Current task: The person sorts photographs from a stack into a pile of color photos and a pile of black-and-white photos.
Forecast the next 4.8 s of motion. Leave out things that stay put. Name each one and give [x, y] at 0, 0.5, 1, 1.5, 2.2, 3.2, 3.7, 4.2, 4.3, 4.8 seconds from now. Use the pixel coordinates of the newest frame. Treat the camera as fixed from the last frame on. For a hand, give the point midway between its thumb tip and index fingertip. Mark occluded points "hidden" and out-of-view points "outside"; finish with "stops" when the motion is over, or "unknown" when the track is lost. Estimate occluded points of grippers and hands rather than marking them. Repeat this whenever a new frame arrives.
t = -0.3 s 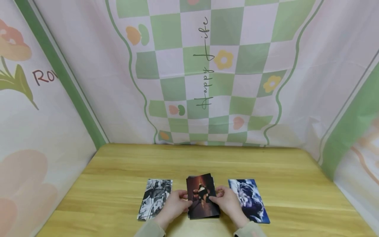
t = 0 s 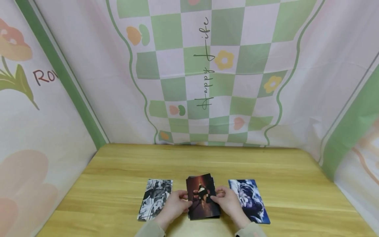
reddish-brown color photo of figures: [202, 196] [202, 194] [202, 194] [208, 194] [236, 196] [247, 200] stops
left hand: [198, 198] [197, 197] [198, 196] [203, 192] [229, 193] [241, 194] [241, 196] [242, 197] [242, 197] [237, 195]
right hand: [221, 195] [221, 194] [221, 194] [228, 194] [255, 196] [267, 200] [267, 201] [267, 199] [267, 197] [260, 194]

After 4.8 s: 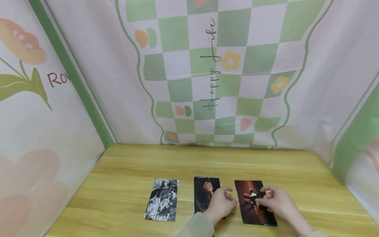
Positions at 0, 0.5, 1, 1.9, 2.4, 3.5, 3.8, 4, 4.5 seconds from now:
dark color portrait photo: [208, 196] [208, 196] [208, 196] [208, 197] [208, 196] [207, 195] [209, 196] [210, 197] [221, 196]
left hand: [243, 196] [231, 192] [212, 197] [204, 197] [205, 198] [202, 196] [205, 198] [205, 198] [215, 195]
right hand: [266, 196] [254, 197] [238, 200] [230, 203] [229, 201] [226, 199] [229, 197] [230, 198] [241, 196]

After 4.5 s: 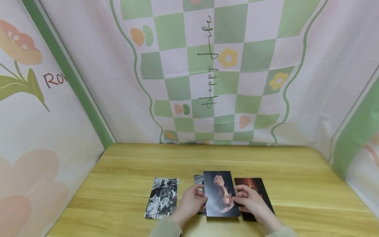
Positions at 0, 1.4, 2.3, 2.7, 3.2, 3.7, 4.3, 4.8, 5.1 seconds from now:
dark color portrait photo: [220, 194] [254, 197] stops
left hand: [215, 193] [248, 196] [248, 198] [247, 198] [242, 195] [230, 195] [212, 192] [204, 192] [202, 193]
right hand: [241, 194] [276, 198] [277, 200] [278, 198] [270, 195] [258, 195] [241, 197] [232, 199] [232, 200]

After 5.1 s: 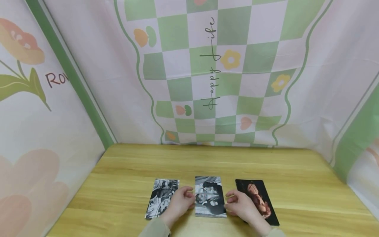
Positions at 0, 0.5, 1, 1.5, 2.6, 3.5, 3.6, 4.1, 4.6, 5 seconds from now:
black-and-white photo of people by window blinds: [210, 196] [210, 196] [210, 195] [210, 195] [208, 194] [177, 195] [170, 196] [163, 198] stops
left hand: [203, 194] [203, 195] [204, 197] [203, 195] [203, 195] [172, 197] [165, 199] [157, 202] stops
right hand: [233, 202] [231, 202] [230, 197] [230, 197] [228, 197] [196, 199] [189, 201] [181, 205] stops

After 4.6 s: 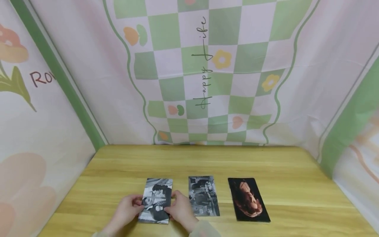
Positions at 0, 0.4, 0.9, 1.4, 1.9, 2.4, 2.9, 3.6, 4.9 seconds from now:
left hand: [151, 203] [152, 203] [150, 200] [161, 200] [178, 200] [195, 199] [200, 196] [199, 195] [194, 194]
right hand: [175, 205] [175, 204] [176, 203] [186, 201] [201, 201] [215, 199] [226, 193] [225, 193] [218, 194]

